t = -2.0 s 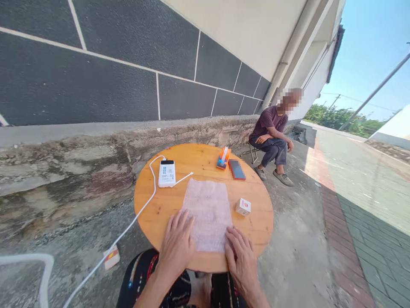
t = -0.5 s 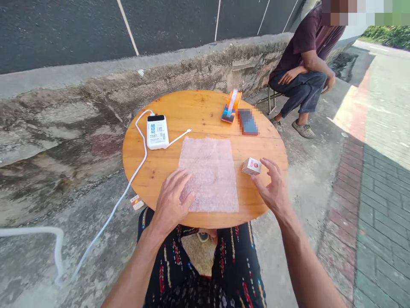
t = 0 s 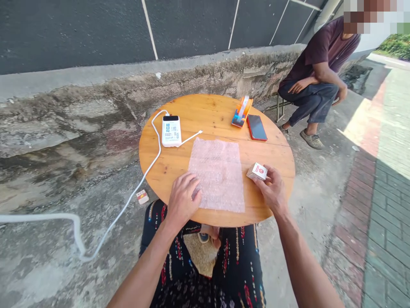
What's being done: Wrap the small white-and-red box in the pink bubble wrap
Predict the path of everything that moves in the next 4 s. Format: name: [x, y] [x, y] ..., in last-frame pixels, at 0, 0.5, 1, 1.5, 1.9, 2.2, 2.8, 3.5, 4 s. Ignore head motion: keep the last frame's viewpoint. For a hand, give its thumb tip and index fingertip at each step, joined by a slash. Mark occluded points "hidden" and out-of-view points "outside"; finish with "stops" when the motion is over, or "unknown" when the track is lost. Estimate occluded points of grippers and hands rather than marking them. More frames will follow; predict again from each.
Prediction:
small white-and-red box: [258, 172] [220, 173] stops
pink bubble wrap sheet: [217, 175] [217, 175] [217, 175] [217, 175] [217, 175] [216, 172] [216, 164] [217, 171] [215, 168]
left hand: [199, 189]/[203, 181] [198, 189]/[203, 182] [198, 189]/[202, 182] [199, 191]/[202, 182] [198, 191]/[203, 183] [200, 192]/[203, 183] [212, 185]/[216, 187] [206, 193]/[212, 192] [206, 192]/[212, 192]
right hand: [254, 177]/[263, 166] [220, 180]/[222, 163] [218, 181]/[220, 164] [218, 182]/[219, 165] [226, 186]/[227, 170] [226, 211]/[221, 209] [233, 195]/[233, 184] [225, 178]/[219, 161] [223, 177]/[219, 160]

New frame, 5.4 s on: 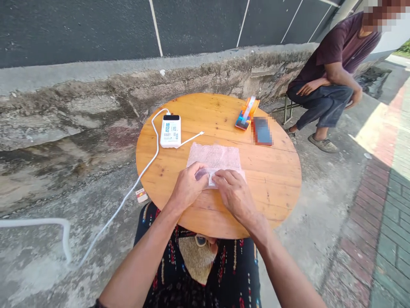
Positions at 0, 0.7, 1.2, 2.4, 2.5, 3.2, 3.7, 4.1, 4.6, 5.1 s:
small white-and-red box: [211, 178] [210, 178] [211, 178] hidden hidden [222, 180] [224, 180] [223, 181] hidden hidden
pink bubble wrap sheet: [215, 166] [214, 167] [216, 166] [222, 165] [222, 165] [223, 169] [223, 168] [223, 168] [216, 165] [215, 166]
left hand: [207, 175]/[209, 171] [189, 183]/[179, 173] [201, 177]/[199, 182] [213, 189]/[221, 183] [214, 188]/[221, 185] [213, 187]/[218, 190] [208, 188]/[218, 192] stops
right hand: [218, 183]/[211, 180] [218, 182]/[213, 184] [218, 183]/[214, 184] [223, 185]/[218, 168] [223, 185]/[216, 168] [242, 181]/[241, 180] [237, 178]/[240, 171] [235, 179]/[240, 165] [225, 174]/[230, 161] [230, 181]/[225, 169]

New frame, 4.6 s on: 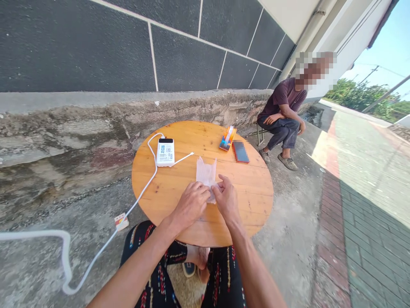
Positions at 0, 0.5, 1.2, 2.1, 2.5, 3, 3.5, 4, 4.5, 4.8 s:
pink bubble wrap sheet: [207, 180] [206, 180] [206, 178] [209, 181] [209, 184] [210, 182] [212, 182] [211, 194] [210, 200] [209, 200]
left hand: [204, 199]/[210, 202] [201, 200]/[212, 201] [206, 194]/[207, 194] [206, 194]/[212, 191] [206, 193]/[214, 183] [206, 193]/[215, 189] [207, 194]/[217, 190] [209, 210]/[219, 203] [208, 225]/[221, 204] [209, 217]/[217, 205]
right hand: [214, 187]/[218, 176] [219, 191]/[215, 182] [215, 198]/[213, 179] [220, 171]/[214, 174] [211, 175]/[207, 179] [220, 187]/[214, 180] [214, 202]/[211, 186] [218, 215]/[212, 202] [219, 215]/[211, 206] [216, 214]/[209, 200]

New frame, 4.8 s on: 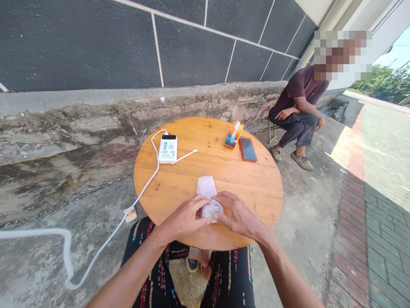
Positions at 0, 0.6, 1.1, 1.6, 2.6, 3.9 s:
pink bubble wrap sheet: [209, 201] [207, 198] [206, 199] [207, 192] [209, 204] [208, 205]
left hand: [208, 219]/[218, 207] [203, 212]/[207, 199] [205, 213]/[209, 202] [206, 197]/[207, 188] [205, 209]/[207, 200] [205, 209]/[210, 204]
right hand: [215, 216]/[209, 201] [213, 214]/[207, 206] [213, 216]/[205, 203] [211, 203]/[205, 195] [209, 206]/[208, 204] [209, 186]/[209, 189]

